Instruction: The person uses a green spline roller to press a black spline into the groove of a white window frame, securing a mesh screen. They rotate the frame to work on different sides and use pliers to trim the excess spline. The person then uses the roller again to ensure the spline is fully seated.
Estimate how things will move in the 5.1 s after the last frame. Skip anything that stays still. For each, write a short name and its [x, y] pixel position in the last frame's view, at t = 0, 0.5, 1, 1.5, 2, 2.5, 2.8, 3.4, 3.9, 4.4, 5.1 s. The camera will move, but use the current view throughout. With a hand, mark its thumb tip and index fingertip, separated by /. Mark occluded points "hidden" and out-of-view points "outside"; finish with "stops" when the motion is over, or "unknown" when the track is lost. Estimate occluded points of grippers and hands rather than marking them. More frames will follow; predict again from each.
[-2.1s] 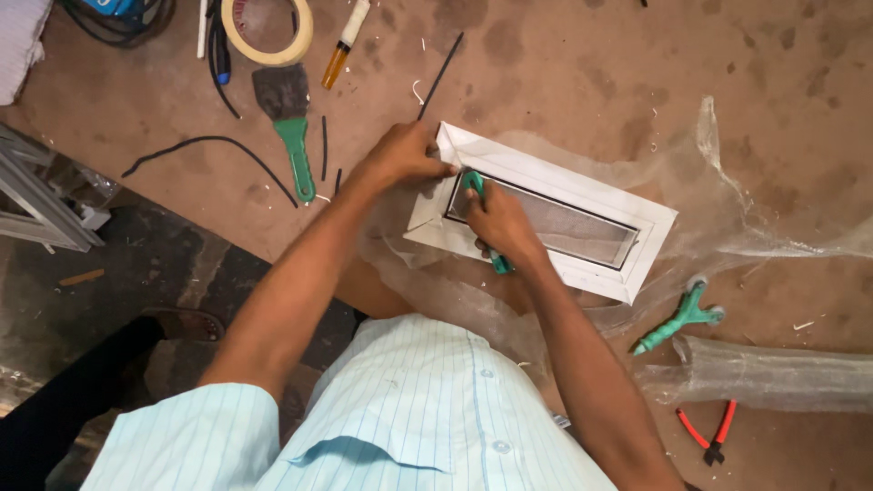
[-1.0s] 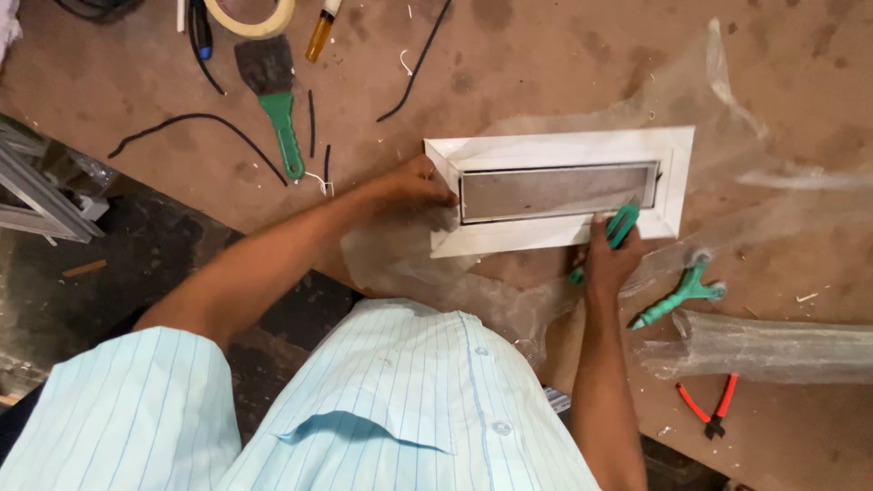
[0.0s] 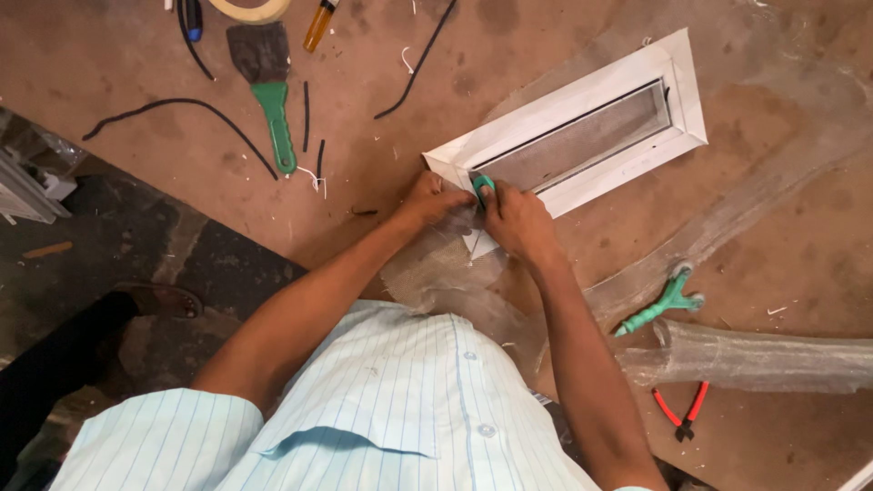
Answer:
green utility knife: [490, 198] [487, 193] [488, 195] [489, 194] [490, 193] [486, 192] [485, 191] [486, 193] [489, 190] [486, 187] [496, 214]
translucent mesh offcut: [668, 205] [667, 200] [664, 197] [662, 196] [667, 203] [660, 206] [656, 206] [657, 197] [661, 204] [657, 208] [656, 219]
left hand: [470, 197]/[469, 199] [469, 193]/[455, 197] [467, 194]/[466, 196] [467, 191]/[468, 194] [469, 190]/[468, 199] [463, 189]/[467, 195] [462, 187]/[465, 189] [465, 187]/[467, 188] [465, 184]/[465, 192] [464, 185]/[463, 193] [458, 181]/[460, 185]
right hand: [485, 186]/[489, 190] [484, 191]/[492, 188] [484, 197]/[494, 191] [485, 201]/[496, 195] [484, 198]/[498, 194] [484, 198]/[497, 190] [484, 200]/[496, 190] [485, 201]/[499, 194] [485, 198]/[501, 195] [483, 197]/[500, 194] [496, 223]/[513, 222]

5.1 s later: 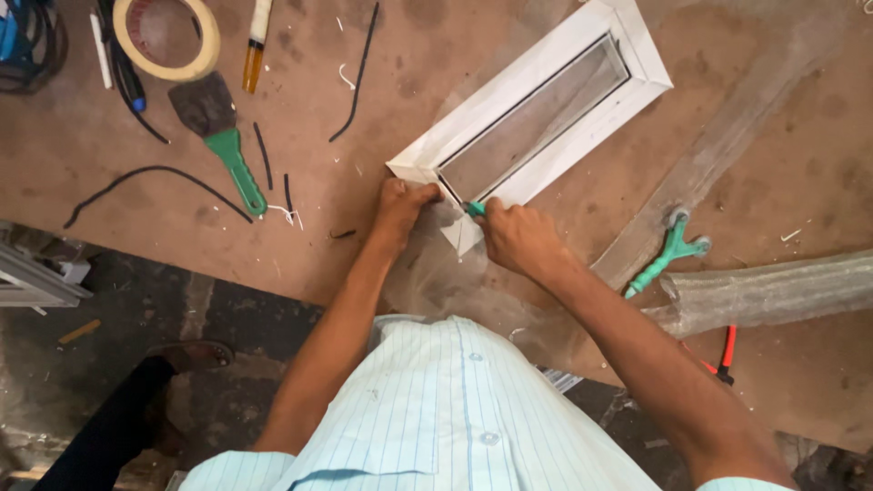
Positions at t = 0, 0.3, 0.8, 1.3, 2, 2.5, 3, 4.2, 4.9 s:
white window frame with mesh screen: [533, 120] [543, 119] [560, 130] [552, 126] [547, 129] [549, 158] [562, 181] [553, 195] [533, 201]
green utility knife: [480, 210] [486, 215] [490, 216] [460, 194] [454, 188] [463, 224] [463, 233] [450, 202] [457, 231]
translucent mesh offcut: [648, 177] [652, 178] [654, 186] [648, 192] [647, 193] [667, 179] [683, 175] [696, 138] [678, 172]
left hand: [436, 184]/[440, 187] [434, 184]/[437, 189] [443, 185]/[430, 192] [435, 190]/[433, 187] [427, 178]/[431, 182] [427, 184]/[426, 189] [432, 193]/[419, 194] [430, 174]/[431, 173] [431, 187]/[430, 188]
right hand: [482, 219]/[500, 213] [489, 225]/[504, 220] [493, 226]/[503, 220] [455, 196]/[464, 194] [452, 199]/[469, 196] [451, 207]/[462, 212] [447, 211]/[460, 217] [446, 204]/[448, 196] [445, 210]/[454, 214]

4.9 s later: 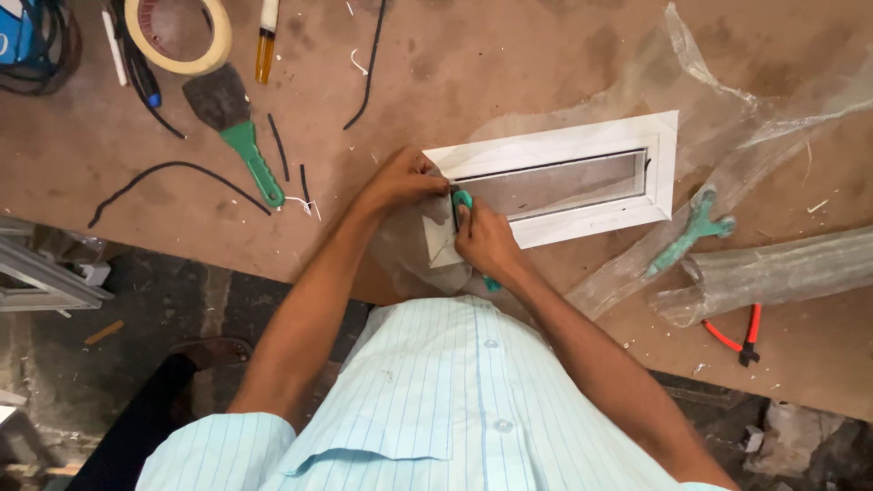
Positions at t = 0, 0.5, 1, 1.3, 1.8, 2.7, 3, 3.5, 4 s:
white window frame with mesh screen: [550, 187] [572, 173] [595, 178] [623, 183] [729, 221] [729, 221] [668, 148] [590, 74] [567, 57]
green utility knife: [472, 229] [466, 216] [587, 222] [603, 244] [672, 277] [842, 209] [739, 87] [660, 96] [677, 107]
translucent mesh offcut: [696, 170] [700, 168] [700, 150] [707, 143] [678, 120] outside outside outside outside
left hand: [446, 185]/[445, 187] [444, 177]/[441, 179] [441, 188]/[436, 192] [421, 190]/[417, 179] [405, 187]/[368, 115] [417, 162]/[422, 146] [391, 128]/[399, 113] outside [467, 112]/[441, 103]
right hand: [461, 208]/[469, 213] [462, 229]/[473, 224] [588, 192]/[582, 209] [605, 213]/[593, 229] [657, 277]/[643, 282] [856, 169]/[854, 178] [705, 77]/[764, 46] [627, 94]/[672, 71] [648, 80]/[685, 72]

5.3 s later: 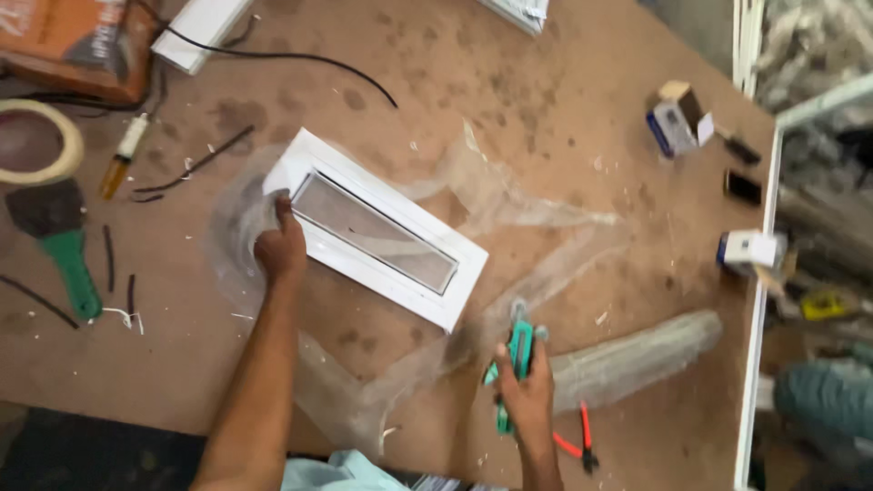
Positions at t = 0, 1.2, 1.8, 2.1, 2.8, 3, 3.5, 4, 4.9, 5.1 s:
white window frame with mesh screen: [375, 232] [390, 273] [368, 254] [375, 258] [387, 273] [388, 269] [384, 263] [386, 281] stops
green utility knife: [516, 366] [379, 281] [347, 279] [347, 281] [338, 276] [336, 270] [452, 282] [520, 371] [549, 424] [555, 432]
translucent mesh offcut: [477, 225] [516, 279] [497, 275] [498, 276] [499, 278] [499, 273] [488, 260] [484, 251] [466, 243] [470, 234]
left hand: [289, 196]/[294, 235] [323, 252]/[331, 281] [308, 248]/[315, 249] [308, 249]/[313, 253] [303, 258]/[305, 258] [299, 255]/[304, 258] [309, 258]/[316, 261] [297, 283]/[295, 309] [336, 314]/[335, 303] [257, 375]/[238, 340]
right hand: [508, 359]/[520, 350] [362, 269]/[372, 281] [333, 265]/[344, 269] [333, 269]/[341, 265] [338, 284]/[349, 271] [337, 282]/[349, 270] [441, 271]/[448, 272] [516, 347]/[514, 359] [555, 392]/[549, 403] [559, 402]/[552, 409]

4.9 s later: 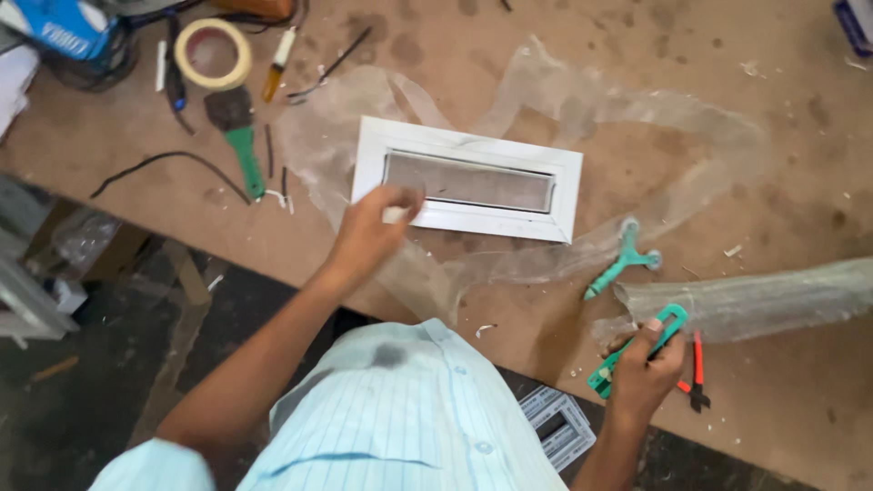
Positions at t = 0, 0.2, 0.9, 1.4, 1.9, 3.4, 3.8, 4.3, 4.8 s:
green utility knife: [638, 349] [644, 358] [636, 371] [669, 486] [577, 333] [464, 217] [462, 216] [453, 209] [463, 211]
translucent mesh offcut: [573, 136] [579, 125] [643, 158] [689, 257] hidden [609, 181] [599, 167] [593, 176] [594, 175]
left hand: [414, 203]/[414, 192] [346, 254]/[329, 220] [618, 189]/[621, 169] outside unknown
right hand: [654, 318]/[644, 329] [657, 329]/[647, 335] [655, 348]/[641, 353] [705, 476]/[682, 468] [592, 323]/[584, 322] [461, 217]/[473, 194] [463, 215]/[469, 190] [455, 214]/[459, 188] [467, 218]/[478, 196]

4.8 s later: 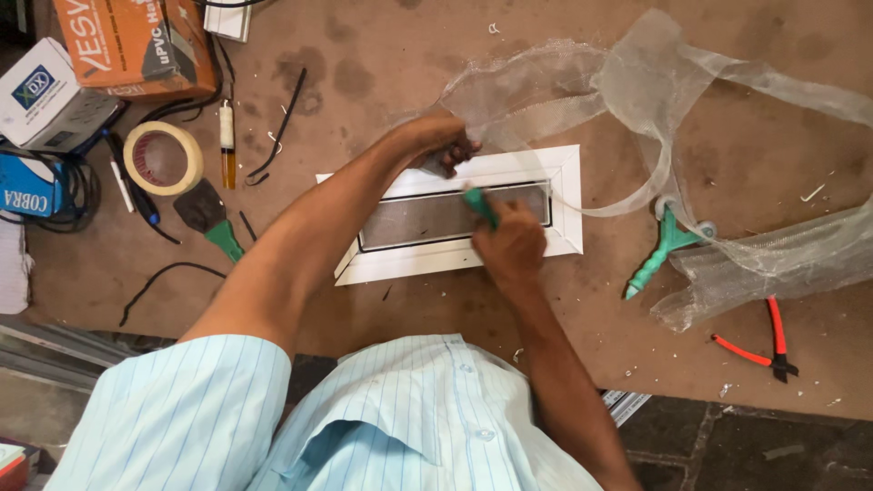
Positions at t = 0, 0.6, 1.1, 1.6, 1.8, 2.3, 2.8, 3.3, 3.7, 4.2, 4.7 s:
green utility knife: [483, 209] [603, 258] [673, 273] [663, 245] [667, 256] [618, 293] stops
translucent mesh offcut: [634, 95] [686, 67] [708, 66] [731, 65] outside stops
green Y-shaped spline roller: [664, 245] [664, 245] [664, 245] [664, 245] [664, 245] [681, 223] [635, 247] [634, 278] [670, 235] stops
red-handled pliers: [765, 348] [765, 348] [765, 348] [765, 348] [765, 348] [765, 348] [765, 348] [765, 348] [765, 348] [781, 311] [753, 347]
black rubber spline piece: [284, 125] [284, 125] [284, 125] [284, 125] [284, 125] [284, 125] [250, 136] [351, 201] [502, 261] [580, 269] [578, 277]
left hand: [470, 146]/[467, 148] [510, 84]/[502, 95] unknown
right hand: [486, 221]/[491, 192] [587, 259]/[609, 236] [658, 275]/[686, 265] [644, 253]/[672, 235] [651, 253]/[678, 232] [651, 217]/[680, 205] [641, 251]/[692, 243] [622, 275]/[660, 262] [708, 305]/[759, 308] [747, 292]/[786, 290] [730, 300]/[778, 321]

